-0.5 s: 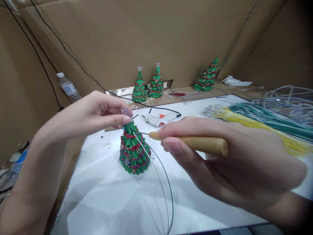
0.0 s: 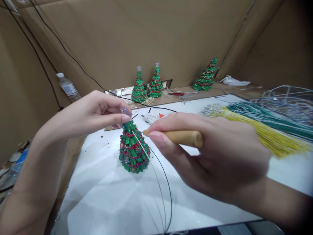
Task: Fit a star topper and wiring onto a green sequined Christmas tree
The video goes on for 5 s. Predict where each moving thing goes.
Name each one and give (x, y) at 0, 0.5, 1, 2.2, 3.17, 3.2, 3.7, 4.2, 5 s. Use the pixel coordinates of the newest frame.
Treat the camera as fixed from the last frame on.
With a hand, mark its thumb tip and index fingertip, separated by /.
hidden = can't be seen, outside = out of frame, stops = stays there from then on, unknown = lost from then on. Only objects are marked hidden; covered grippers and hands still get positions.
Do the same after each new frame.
green sequined Christmas tree with star topper: (134, 149) (133, 150) (133, 151) (126, 155) (125, 155) (125, 155) (125, 155) (127, 154) (129, 152)
wooden-handled awl: (171, 136) (190, 129) (190, 128) (196, 141) stops
green and white wire pair: (165, 176) (165, 176) (165, 176) (188, 226) (177, 214) (177, 215) (170, 211) (175, 208) (146, 189)
left hand: (133, 119)/(129, 124) (131, 119)/(131, 122) (131, 118)/(131, 122) (128, 120)/(130, 124) (128, 120)/(130, 124) (128, 120)/(130, 124) (129, 120)/(132, 123) (130, 117)/(132, 120) (127, 129)/(132, 120)
right hand: (149, 129)/(153, 140) (188, 131)/(183, 128) (190, 134)/(189, 134) (140, 130)/(140, 136) (139, 132)/(137, 137) (139, 132)/(137, 136) (135, 131)/(134, 135) (138, 132)/(136, 135) (135, 143)/(135, 137)

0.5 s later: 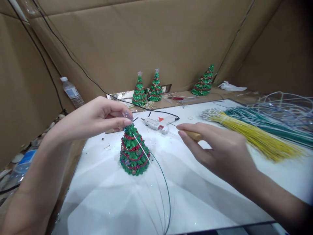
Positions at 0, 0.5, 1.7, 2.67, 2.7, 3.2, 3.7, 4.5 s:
green sequined Christmas tree with star topper: (134, 151) (134, 153) (128, 156) (126, 156) (126, 156) (126, 156) (129, 156) (130, 154)
wooden-handled awl: (188, 133) (189, 132) (192, 144) stops
green and white wire pair: (164, 178) (164, 178) (186, 201) (180, 196) (180, 197) (175, 195) (180, 189) (153, 179)
left hand: (133, 122)/(133, 126) (133, 121)/(133, 126) (130, 123)/(131, 127) (130, 123)/(132, 127) (130, 123)/(131, 127) (131, 123)/(134, 127) (131, 121)/(133, 124) (128, 132)/(133, 124)
right hand: (186, 135)/(181, 132) (189, 138)/(188, 137) (141, 133)/(141, 139) (140, 135)/(138, 140) (140, 135)/(138, 139) (137, 134)/(135, 138) (139, 135)/(137, 138) (136, 145)/(136, 139)

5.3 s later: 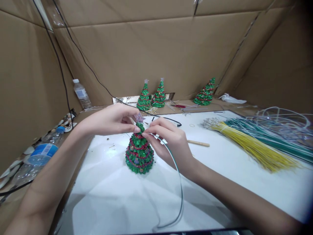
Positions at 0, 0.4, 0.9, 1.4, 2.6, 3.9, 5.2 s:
green and white wire pair: (179, 174) (174, 174) (174, 177) (170, 180) (149, 179) (197, 182) (177, 176)
left hand: (141, 129)/(140, 129) (140, 130)/(140, 130) (144, 132)/(141, 132) (145, 132)/(141, 134) (146, 134)/(142, 135) (144, 132)/(139, 133) (143, 132)/(141, 133)
right hand: (146, 133)/(145, 136) (148, 139)/(144, 139) (152, 137)/(149, 143) (152, 140)/(152, 144) (152, 138)/(148, 142) (154, 135)/(153, 139) (147, 141)/(148, 144)

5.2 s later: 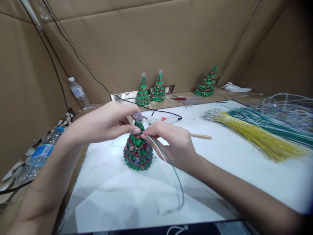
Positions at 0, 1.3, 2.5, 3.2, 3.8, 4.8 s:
green sequined Christmas tree with star topper: (138, 148) (139, 148) (139, 150) (138, 150) (134, 152) (135, 155)
green and white wire pair: (175, 172) (165, 168) (188, 174) (183, 171) (166, 163) (168, 163)
right hand: (144, 137)/(145, 140) (145, 138)/(149, 140) (144, 139)/(149, 143) (150, 136)/(152, 145) (146, 140)/(150, 146) (146, 138)/(149, 148)

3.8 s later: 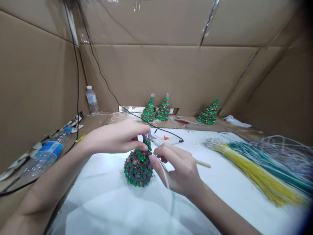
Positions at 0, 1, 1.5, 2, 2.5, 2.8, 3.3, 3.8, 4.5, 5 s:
green and white wire pair: (167, 181) (169, 182) (161, 171) (151, 169) (147, 163) (150, 151) (153, 150) (156, 151) (157, 157) (154, 155)
right hand: (151, 156)/(155, 161) (151, 153)/(152, 163) (155, 156)/(157, 163) (152, 157)/(153, 161) (151, 155)/(152, 161) (155, 153)/(156, 166) (155, 155)/(158, 169) (156, 153)/(159, 169) (158, 159)/(157, 164) (157, 159)/(156, 163)

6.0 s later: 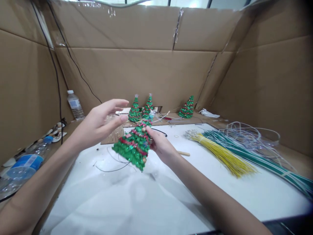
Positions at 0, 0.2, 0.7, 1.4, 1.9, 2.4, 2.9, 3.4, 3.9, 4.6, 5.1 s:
green sequined Christmas tree with star topper: (135, 145) (143, 136) (145, 131) (144, 129) (142, 129) (144, 127) (144, 126) (144, 126) (146, 124) stops
green and white wire pair: (113, 167) (128, 144) (140, 129) hidden hidden hidden hidden (125, 130) (128, 128) (127, 130) (127, 126)
left hand: (130, 117)/(130, 106) (125, 115)/(127, 106) (136, 131)/(131, 137) (128, 127)/(131, 122) (127, 129)/(132, 121) (132, 128)/(130, 133) (127, 125)/(133, 129) (125, 126)/(126, 131) (133, 121)/(127, 124) (134, 122)/(128, 126) (131, 126)/(129, 120)
right hand: (144, 126)/(138, 131) (156, 118)/(146, 121) (162, 116)/(151, 119) (162, 120)/(153, 122) (161, 121)/(152, 122) (163, 119)/(153, 120) (161, 118)/(153, 120) (162, 117)/(154, 119) (164, 116)/(156, 119) stops

